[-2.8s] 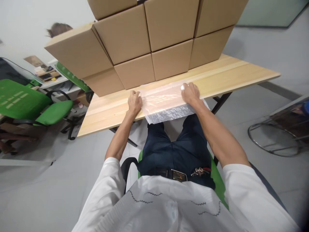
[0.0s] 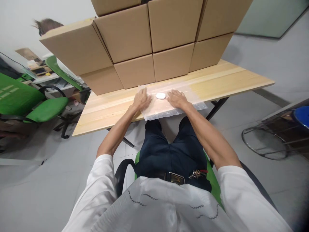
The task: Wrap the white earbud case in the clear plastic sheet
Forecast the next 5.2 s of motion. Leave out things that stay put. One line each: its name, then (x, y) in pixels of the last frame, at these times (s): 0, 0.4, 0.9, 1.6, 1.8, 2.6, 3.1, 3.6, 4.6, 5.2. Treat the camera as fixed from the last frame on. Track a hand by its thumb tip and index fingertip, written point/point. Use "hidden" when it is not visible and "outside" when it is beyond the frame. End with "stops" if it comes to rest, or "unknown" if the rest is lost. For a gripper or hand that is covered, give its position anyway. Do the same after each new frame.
left hand: (150, 96)/(147, 89) (152, 102)/(148, 98) (149, 101)/(145, 98) (148, 101)/(145, 99) (148, 101)/(145, 98) (148, 101)/(146, 100) (157, 116)/(156, 108) (146, 112)/(149, 113) (163, 92)/(158, 88) (160, 101)/(150, 96)
right hand: (167, 97)/(167, 93) (170, 95)/(172, 90) (181, 93)/(184, 88) (182, 93)/(187, 87) (183, 92)/(186, 87) (178, 99)/(180, 94) (177, 98)/(180, 93) (177, 98)/(179, 93) (177, 98)/(180, 93) (179, 97)/(183, 91)

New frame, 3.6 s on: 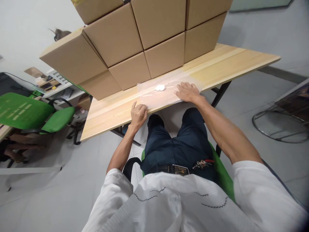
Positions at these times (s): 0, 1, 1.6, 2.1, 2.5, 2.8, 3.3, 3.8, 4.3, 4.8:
left hand: (144, 109)/(148, 110) (158, 88)/(154, 84) (158, 97)/(147, 93) (157, 97)/(147, 94) (157, 98)/(147, 94) (156, 98)/(147, 94) (156, 99)/(147, 95) (156, 99)/(147, 96) (151, 100)/(143, 97) (150, 101)/(142, 98)
right hand: (174, 91)/(176, 86) (174, 91)/(177, 86) (176, 90)/(180, 83) (185, 85)/(191, 79) (193, 83)/(197, 78) (188, 87)/(189, 80) (188, 88)/(188, 84) (188, 89)/(188, 84) (188, 89)/(190, 83) (189, 88)/(191, 83)

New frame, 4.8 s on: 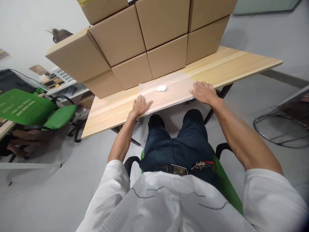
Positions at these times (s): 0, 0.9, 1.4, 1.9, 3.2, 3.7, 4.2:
left hand: (151, 101)/(144, 98) (158, 93)/(152, 92) (152, 95)/(145, 93) (145, 95)/(140, 93) (150, 94)/(144, 90) (151, 91)/(147, 87) (151, 96)/(148, 90)
right hand: (190, 89)/(193, 84) (178, 92)/(178, 86) (185, 91)/(188, 85) (185, 91)/(187, 88) (181, 81)/(182, 76) (165, 78)/(163, 79) (173, 78)/(174, 74)

